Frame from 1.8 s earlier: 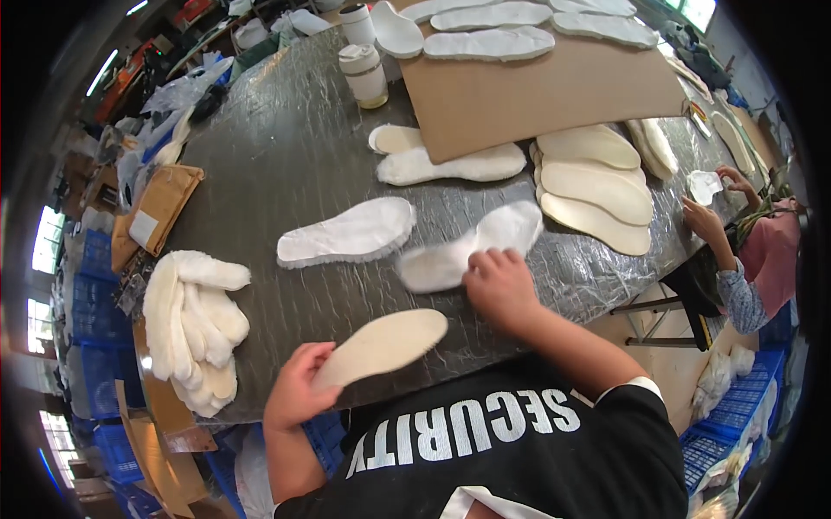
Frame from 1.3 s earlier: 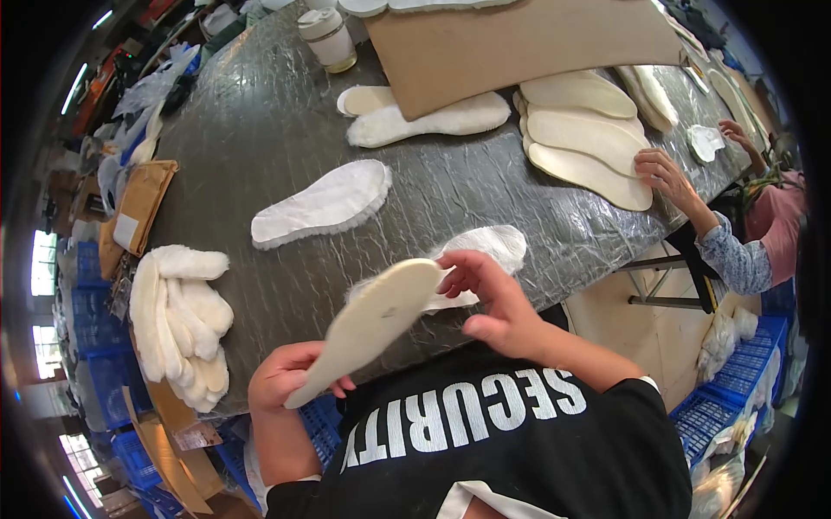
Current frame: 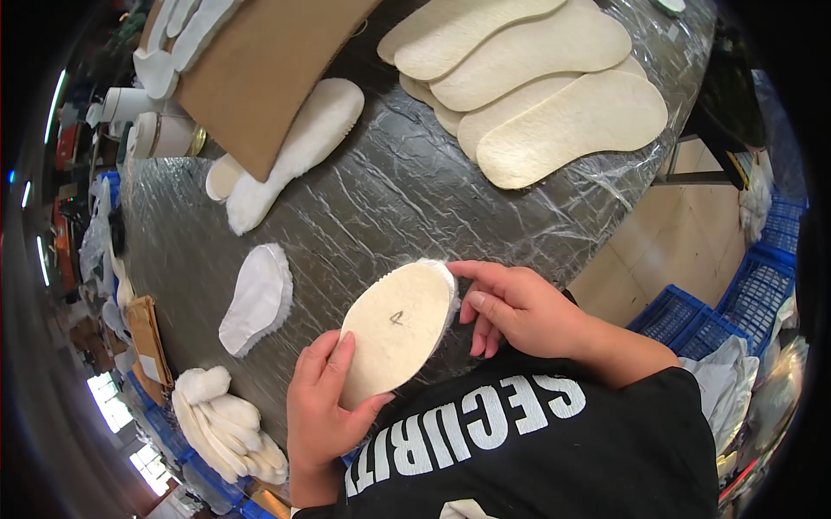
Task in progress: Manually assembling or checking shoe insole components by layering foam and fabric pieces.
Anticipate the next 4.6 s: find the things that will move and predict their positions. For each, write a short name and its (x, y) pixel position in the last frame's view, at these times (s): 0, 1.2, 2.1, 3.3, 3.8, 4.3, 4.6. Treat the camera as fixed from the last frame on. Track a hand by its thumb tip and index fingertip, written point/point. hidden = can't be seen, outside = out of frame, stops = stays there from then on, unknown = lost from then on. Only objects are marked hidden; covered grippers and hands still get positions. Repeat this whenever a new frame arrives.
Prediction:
cream foam insole marked 4: (387, 337) (385, 332) (389, 327) (388, 320) stops
left hand: (385, 398)/(349, 339) (390, 394)/(345, 330) (383, 383)/(352, 322) (388, 376)/(361, 315) (392, 368)/(366, 314) (400, 372)/(364, 317) (400, 371)/(364, 317)

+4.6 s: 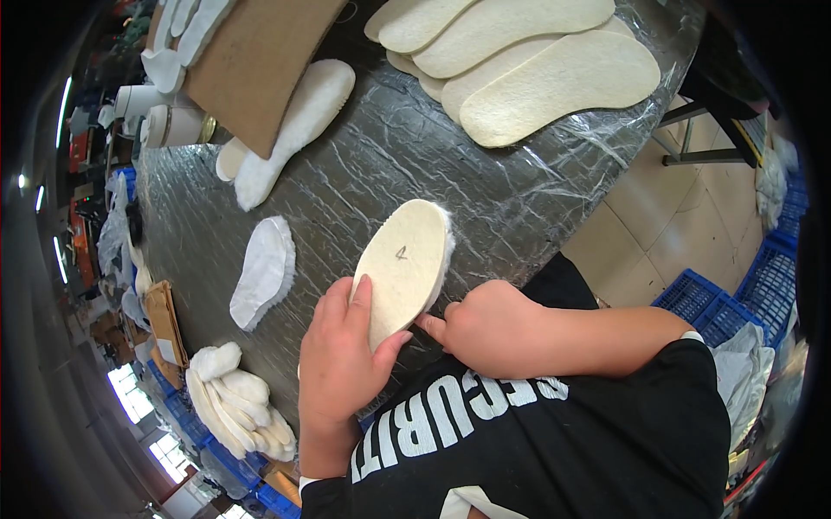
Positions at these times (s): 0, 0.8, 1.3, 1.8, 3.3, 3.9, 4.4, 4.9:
cream foam insole marked 4: (393, 284) (399, 280) (402, 277) (401, 276) (426, 253) (421, 252) (431, 271) (423, 291)
white fleece insole liner: (448, 247) (448, 247) (448, 247) (448, 247) (448, 247) (448, 247) (323, 356) (345, 331)
left hand: (399, 338)/(362, 282) (406, 336)/(372, 279) (412, 336)/(374, 278) (403, 331)/(376, 277) (430, 311)/(400, 263) (431, 316)/(395, 264) (427, 327)/(398, 284) (390, 350)/(378, 333)
right hand: (462, 345)/(427, 316) (464, 342)/(427, 320) (464, 332)/(451, 318) (449, 329)/(425, 316) (465, 318)/(446, 304) (484, 239)/(460, 195) (469, 203)/(459, 185) (485, 198)/(480, 193)

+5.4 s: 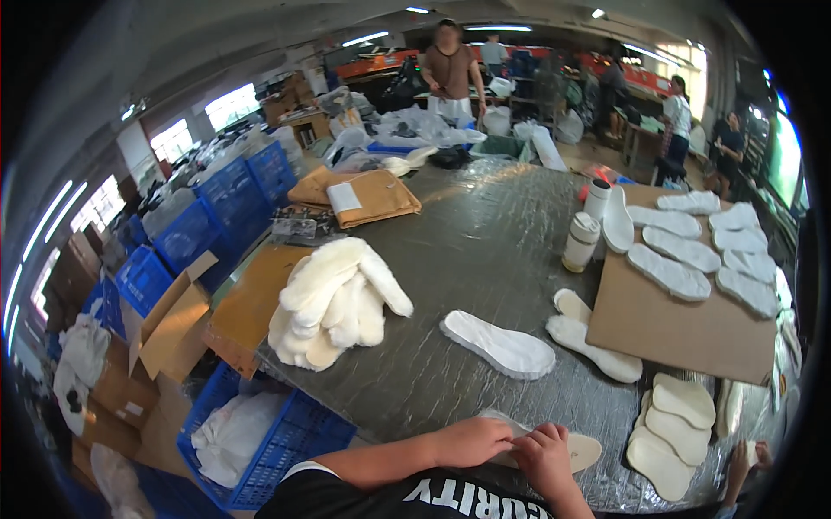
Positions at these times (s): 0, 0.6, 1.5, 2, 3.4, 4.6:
cream foam insole marked 4: (571, 452) (561, 458) (564, 457) (568, 452) (525, 449) (506, 438)
white fleece insole liner: (509, 424) (506, 437) (500, 442) (503, 432) (508, 427) (496, 423)
left hand: (500, 449)/(508, 438) (491, 421)/(492, 413) (482, 423)/(478, 415) (476, 398)/(479, 401) (452, 305)/(447, 294) (459, 308)/(455, 303)
right hand: (513, 458)/(514, 446) (506, 468)/(502, 460) (504, 466)/(502, 454) (507, 459)/(508, 449) (519, 455)/(519, 445) (525, 440)/(524, 428)

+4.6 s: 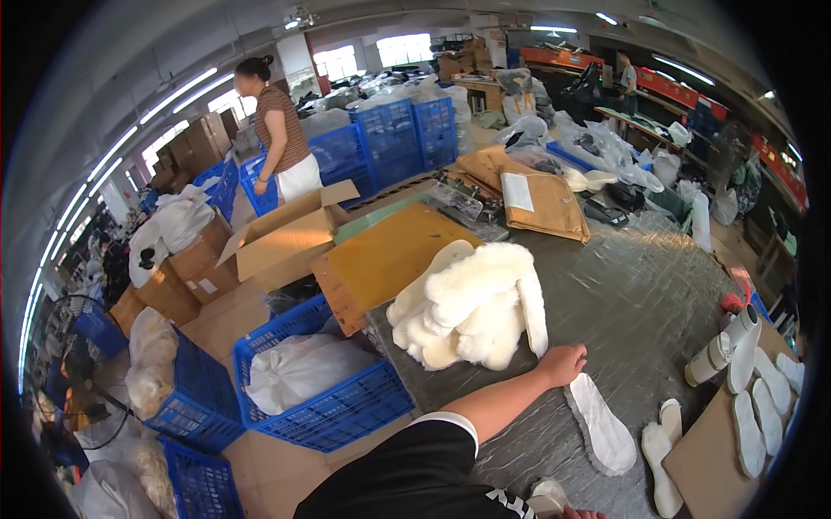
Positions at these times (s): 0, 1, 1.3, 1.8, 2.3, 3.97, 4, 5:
cream foam insole marked 4: (545, 507) (548, 507) (548, 516) outside outside outside outside outside
white fleece insole liner: (548, 490) (549, 490) (548, 493) (552, 496) (551, 497) (552, 511) (552, 511) outside
right hand: (558, 518)/(565, 508) outside/(569, 508) outside/(565, 510) outside/(560, 514) outside/(557, 514) outside outside outside

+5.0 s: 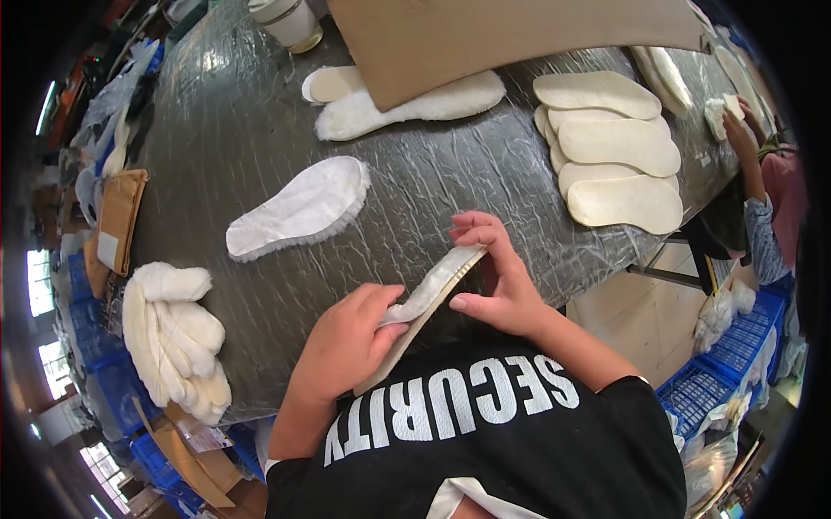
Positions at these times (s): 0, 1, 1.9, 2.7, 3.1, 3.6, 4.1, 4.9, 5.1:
cream foam insole marked 4: (426, 315) (457, 282) (430, 303) (487, 252) (532, 260) (498, 234) (376, 280) (359, 292) (359, 291)
white fleece insole liner: (426, 293) (431, 281) (398, 289) (381, 279) (452, 266) (410, 277) (422, 257) (441, 226) (441, 226)
left hand: (400, 328)/(402, 300) (430, 296)/(422, 268) (388, 272)/(396, 254) (368, 291)/(363, 279) (370, 292)/(366, 293) (314, 334)/(321, 313) (261, 369)/(263, 334) (299, 343)/(282, 315) (303, 342)/(284, 315)
right hand: (446, 306)/(458, 243) (439, 304)/(451, 243) (479, 269)/(479, 239) (408, 296)/(402, 282) (582, 244)/(571, 225) (510, 172)/(493, 149) (299, 332)/(284, 318) (426, 342)/(408, 322) (424, 348)/(407, 322)

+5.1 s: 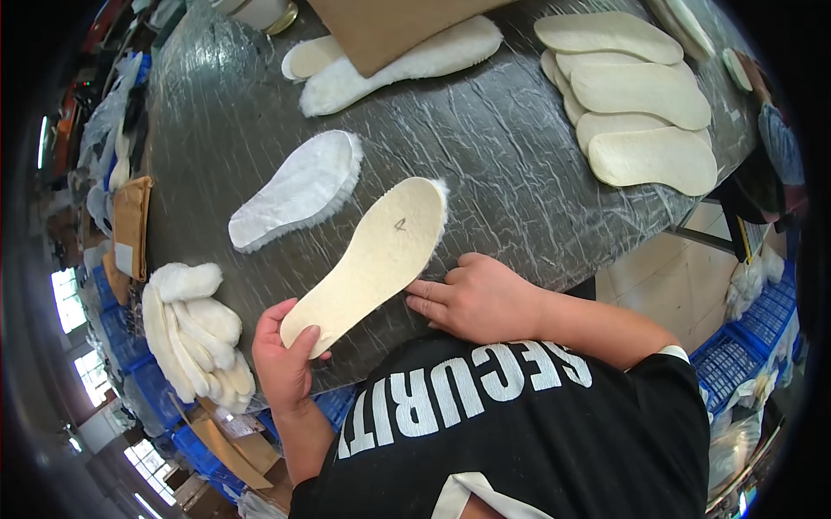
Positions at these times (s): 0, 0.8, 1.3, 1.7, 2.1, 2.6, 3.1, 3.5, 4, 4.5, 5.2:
cream foam insole marked 4: (367, 270) (376, 266) (387, 267) (389, 262) (393, 262) (412, 275) (446, 282) (445, 295) (454, 279) (462, 260) (459, 242)
white fleece insole liner: (444, 195) (444, 195) (444, 195) (444, 195) (444, 195) (374, 273) (432, 263) (444, 265) (451, 250) (449, 240) (443, 225)
left hand: (313, 328)/(293, 302) (327, 328)/(305, 304) (329, 331)/(314, 306) (346, 331)/(324, 307) (351, 332)/(328, 316) (357, 348)/(339, 343) (418, 283)/(414, 264) (425, 269)/(417, 267) (430, 276)/(428, 262) (432, 276)/(430, 266) (430, 259)/(425, 251)
right hand: (440, 326)/(420, 299) (452, 301)/(449, 289) (442, 324)/(426, 306) (445, 329)/(428, 307) (462, 239)/(463, 212) (474, 252)/(452, 202) (473, 279)/(469, 262) (471, 298)/(472, 277) (465, 293)/(472, 268) (457, 270)/(471, 225) (444, 259)/(440, 198)

